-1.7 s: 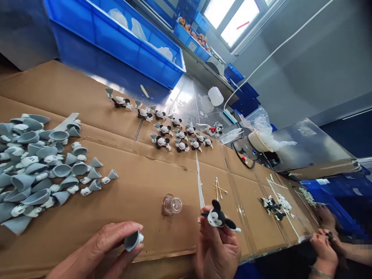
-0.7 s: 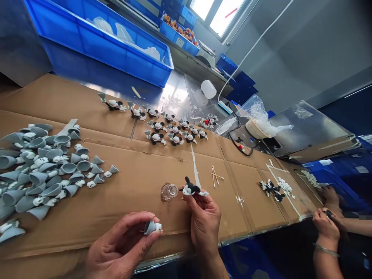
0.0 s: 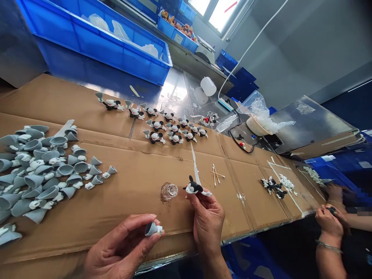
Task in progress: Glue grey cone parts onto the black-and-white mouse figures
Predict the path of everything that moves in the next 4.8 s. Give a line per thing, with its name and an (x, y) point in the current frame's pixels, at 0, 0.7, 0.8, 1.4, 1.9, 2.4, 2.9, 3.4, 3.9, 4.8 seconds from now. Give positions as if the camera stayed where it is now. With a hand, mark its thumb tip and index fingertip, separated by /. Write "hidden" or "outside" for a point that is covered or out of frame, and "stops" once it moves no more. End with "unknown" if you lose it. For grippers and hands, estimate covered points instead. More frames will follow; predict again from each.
grey cone with white glove: hidden hidden hidden (152, 237) (152, 238) (153, 242) (152, 243) (153, 244) stops
black-and-white mouse figure: (194, 188) (181, 238) (182, 237) (177, 236) (175, 236) (176, 240) (175, 242) (177, 244) stops
right hand: (190, 191)/(193, 188) (177, 231)/(178, 231) (177, 231)/(178, 229) (170, 232)/(175, 229) (169, 232)/(175, 228) (169, 238)/(176, 232) (168, 240)/(174, 234) (169, 242)/(174, 236) stops

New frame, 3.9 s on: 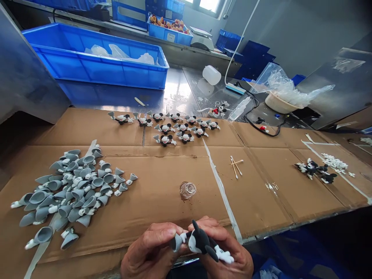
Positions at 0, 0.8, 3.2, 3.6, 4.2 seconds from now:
grey cone with white glove: (179, 241) (179, 243) outside outside hidden
black-and-white mouse figure: (201, 241) (201, 242) outside outside outside
right hand: (193, 239)/(196, 232) (195, 239)/(197, 233) outside outside unknown

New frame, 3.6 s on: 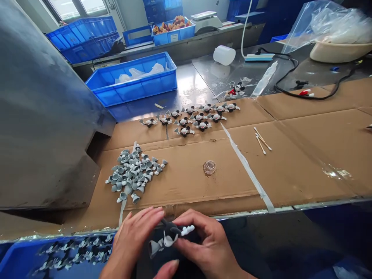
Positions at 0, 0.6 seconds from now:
grey cone with white glove: (156, 247) outside
black-and-white mouse figure: (171, 233) (137, 274)
right hand: (170, 239)/(172, 231) outside

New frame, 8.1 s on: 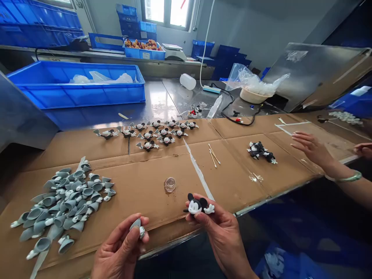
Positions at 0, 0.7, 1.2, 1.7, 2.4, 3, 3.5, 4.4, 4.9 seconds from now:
grey cone with white glove: (138, 227) (140, 221) (139, 219) (138, 222) (138, 222) (137, 222) (140, 223) (139, 223) (141, 228)
black-and-white mouse figure: (197, 205) (193, 184) (182, 168) (181, 173) (177, 176) (180, 173) (193, 169) (181, 173) (194, 200)
left hand: (144, 226)/(138, 215) (142, 220)/(142, 209) (142, 223)/(143, 214) (143, 221)/(141, 211) (143, 223)/(141, 212) (142, 222)/(139, 211) (144, 221)/(140, 222) (145, 221)/(139, 226) (145, 225)/(142, 215)
right hand: (195, 211)/(194, 196) (190, 187)/(193, 180) (180, 175)/(179, 172) (179, 179)/(179, 178) (176, 181)/(174, 180) (178, 179)/(179, 178) (191, 172)/(193, 172) (181, 178)/(188, 178) (190, 201)/(192, 190)

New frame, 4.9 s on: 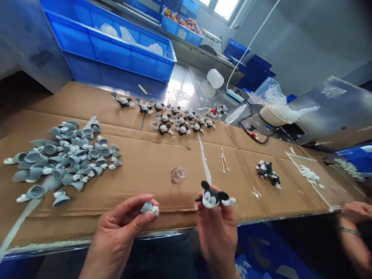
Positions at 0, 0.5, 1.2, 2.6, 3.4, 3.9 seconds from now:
grey cone with white glove: (149, 208) (151, 214) (154, 213) (154, 216) stops
black-and-white mouse figure: (212, 198) (182, 209) (178, 208) (175, 212) stops
left hand: (156, 208)/(150, 196) (162, 216)/(150, 204) (160, 218)/(155, 206) (161, 218)/(155, 209) (158, 219)/(154, 209) (163, 217)/(154, 209)
right hand: (208, 198)/(210, 188) (181, 216)/(181, 202) (178, 216)/(179, 202) (174, 218)/(175, 206) stops

